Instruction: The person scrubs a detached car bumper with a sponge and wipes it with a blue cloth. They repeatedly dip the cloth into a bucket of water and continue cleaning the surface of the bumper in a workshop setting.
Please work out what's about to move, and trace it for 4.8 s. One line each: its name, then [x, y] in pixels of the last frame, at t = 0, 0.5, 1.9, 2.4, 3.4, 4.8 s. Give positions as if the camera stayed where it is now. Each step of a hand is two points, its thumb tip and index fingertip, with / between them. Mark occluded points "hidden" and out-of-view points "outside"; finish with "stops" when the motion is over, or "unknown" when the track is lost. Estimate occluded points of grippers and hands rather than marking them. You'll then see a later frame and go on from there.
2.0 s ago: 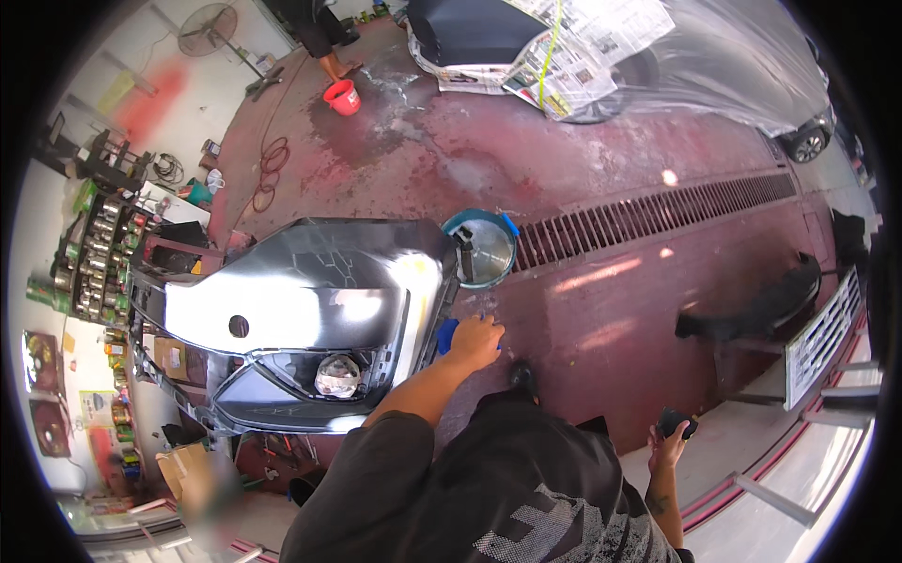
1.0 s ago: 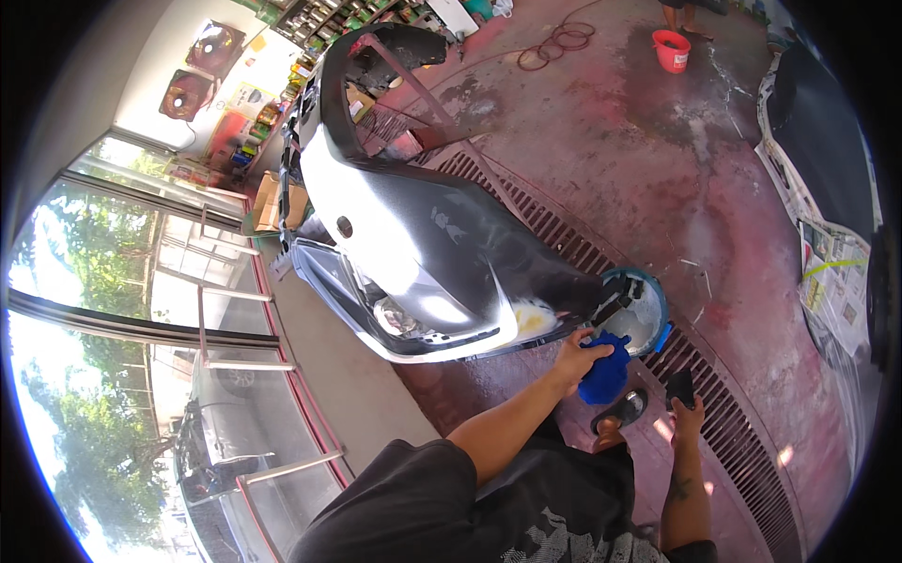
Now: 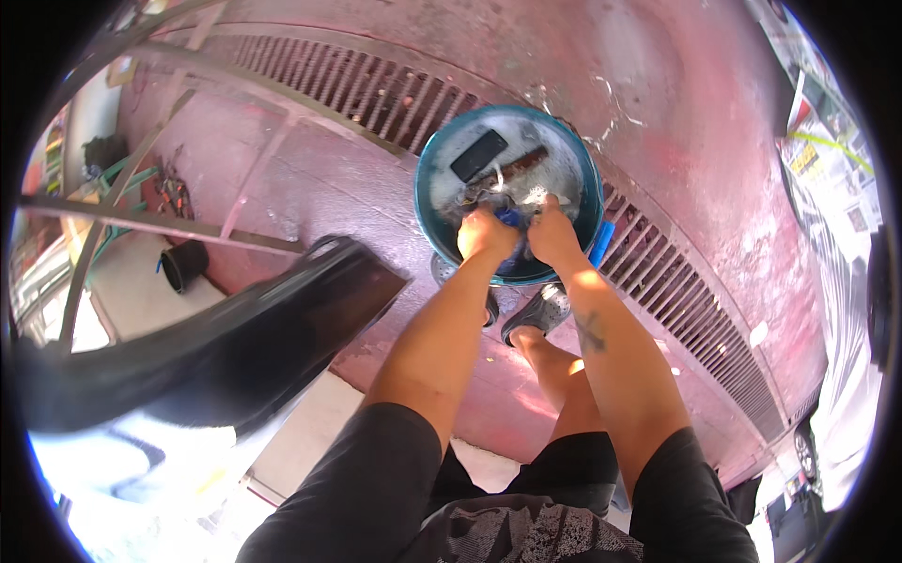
blue cloth: [509, 235] [539, 328] hidden hidden hidden hidden
black and yellow sanding sponge: [556, 242] [619, 263] hidden hidden hidden [69, 463]
left hand: [507, 237]/[483, 220] [547, 310]/[519, 279] unknown
right hand: [516, 226]/[519, 210] [620, 266]/[606, 243] unknown

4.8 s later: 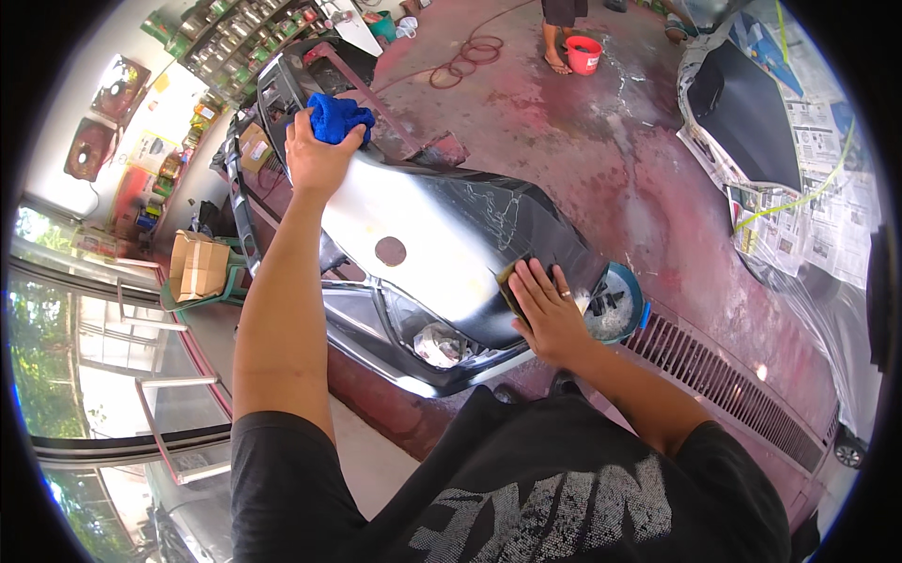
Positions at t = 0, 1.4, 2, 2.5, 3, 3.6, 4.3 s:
blue cloth: [340, 120] [342, 120] [339, 126] [339, 127] [333, 127] [350, 102] [390, 127]
black and yellow sanding sponge: [520, 287] [419, 183] [479, 191] [401, 181] [459, 256] [551, 324] [502, 246]
left hand: [361, 131]/[313, 112] [362, 133]/[315, 114] [360, 138]/[315, 119] [359, 138]/[316, 119] [353, 134]/[311, 118] [371, 115]/[329, 92] [395, 141]/[379, 110]
right hand: [503, 312]/[500, 270] [424, 235]/[419, 182] [455, 218]/[454, 180] [403, 209]/[397, 172] [446, 291]/[452, 239] [534, 324]/[566, 311] [482, 262]/[521, 239]

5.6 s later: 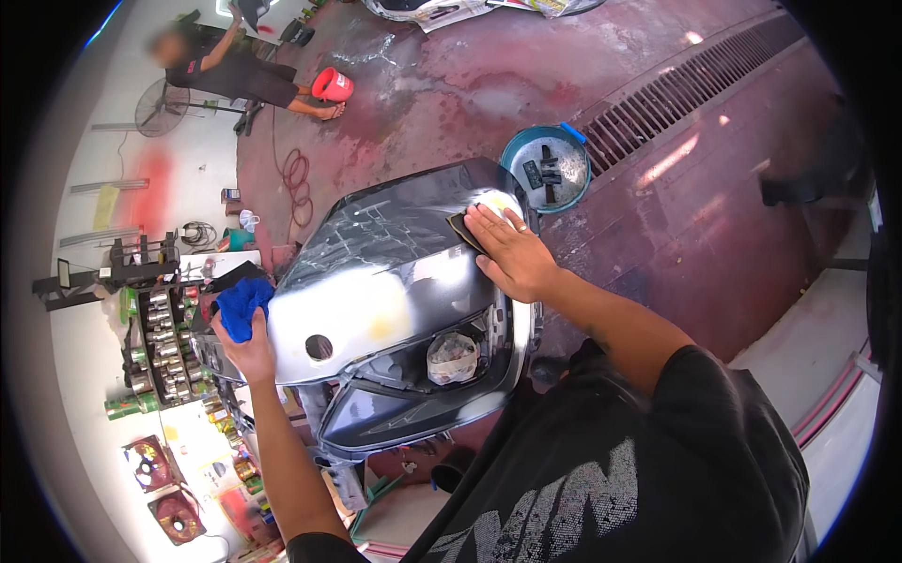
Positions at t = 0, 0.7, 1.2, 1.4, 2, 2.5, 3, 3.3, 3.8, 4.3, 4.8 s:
blue cloth: [244, 305] [241, 310] [241, 310] [242, 311] [239, 307] [246, 290] stops
black and yellow sanding sponge: [472, 229] [468, 239] [448, 231] [420, 230] [480, 253] [457, 260] [401, 286] [441, 263] [358, 296] [443, 301] [424, 304]
left hand: [255, 310]/[228, 304] [250, 315]/[227, 309] [253, 313]/[227, 310] [253, 312]/[229, 309] [250, 309]/[225, 307] [257, 291]/[233, 287] stops
right hand: [478, 261]/[470, 216] [462, 279]/[453, 229] [449, 265]/[445, 215] [437, 258]/[429, 211] [453, 285]/[484, 233] [417, 285]/[464, 240] [372, 302]/[423, 254] [397, 279]/[449, 238] [340, 328]/[373, 265] [408, 319]/[462, 278] [392, 310]/[453, 278]

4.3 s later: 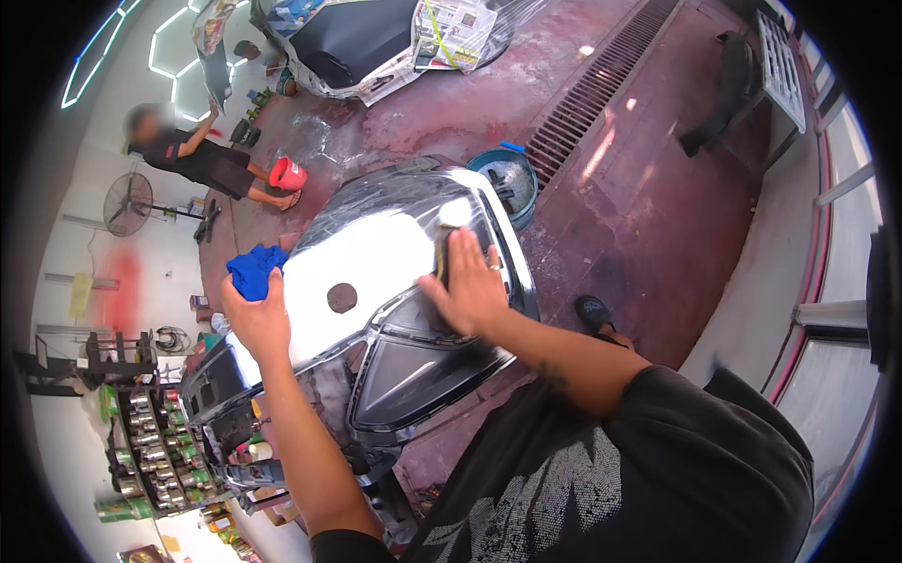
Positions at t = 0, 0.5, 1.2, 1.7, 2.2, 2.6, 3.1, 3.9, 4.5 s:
black and yellow sanding sponge: [451, 256] [434, 263] [431, 273] [466, 230] [454, 214] [467, 210] [422, 255] [458, 219] [377, 309]
right hand: [423, 275]/[462, 237] [406, 268]/[454, 239] [402, 284]/[452, 248] [425, 248]/[468, 220] [422, 225]/[453, 208] [428, 227]/[467, 206] [395, 274]/[434, 227] [419, 240]/[457, 210] [357, 349]/[388, 280]

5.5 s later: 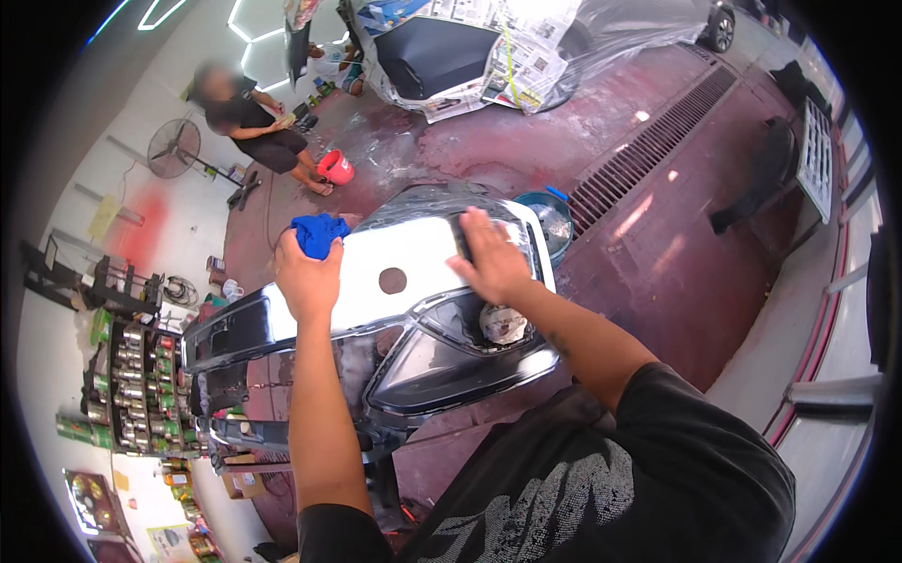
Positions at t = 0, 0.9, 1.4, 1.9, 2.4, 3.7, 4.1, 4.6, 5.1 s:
blue cloth: [320, 234] [445, 208] [508, 220] [272, 285] [279, 272] [276, 276] stops
black and yellow sanding sponge: [468, 238] [542, 224] [602, 217] [462, 233] [364, 239] [360, 268] [434, 242] [442, 251] [475, 254]
left hand: [334, 240]/[296, 231] [467, 233]/[466, 201] [506, 236]/[508, 217] [278, 287]/[252, 282] [283, 279]/[259, 273] [274, 282]/[254, 276] [281, 280]/[257, 274] [283, 281]/[259, 274] [276, 285]/[255, 279]
right hand: [446, 258]/[466, 217] [543, 211]/[533, 204] [596, 226]/[597, 220] [467, 243]/[451, 207] [376, 257]/[366, 222] [377, 286]/[362, 245] [430, 258]/[423, 222] [439, 263]/[427, 226] [478, 265]/[453, 232]

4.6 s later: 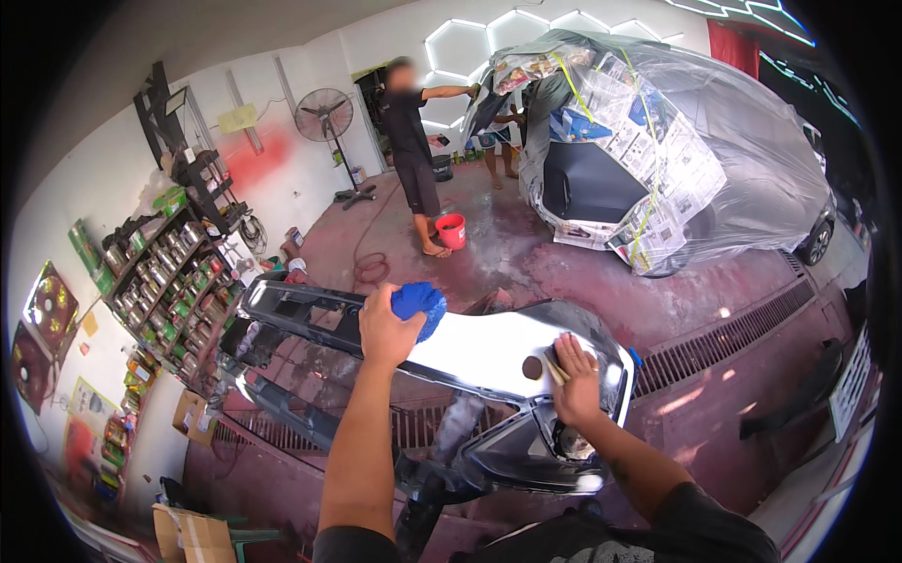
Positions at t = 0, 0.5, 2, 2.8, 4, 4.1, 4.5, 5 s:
black and yellow sanding sponge: [558, 365] [582, 380] [512, 346] [479, 369] [566, 405] [591, 405] [595, 386] [543, 362]
left hand: [419, 313]/[399, 292] [410, 312]/[393, 294] [413, 311]/[396, 292] [410, 304]/[391, 287] [402, 306]/[385, 290] [406, 305]/[390, 290] [403, 305]/[389, 291] [402, 312]/[384, 294]
right hand: [551, 373]/[557, 340] [577, 389]/[575, 355] [516, 366]/[514, 329] [487, 382]/[473, 347] [561, 416]/[563, 385] [579, 410]/[587, 381] [588, 388]/[594, 363] [534, 370]/[545, 345]

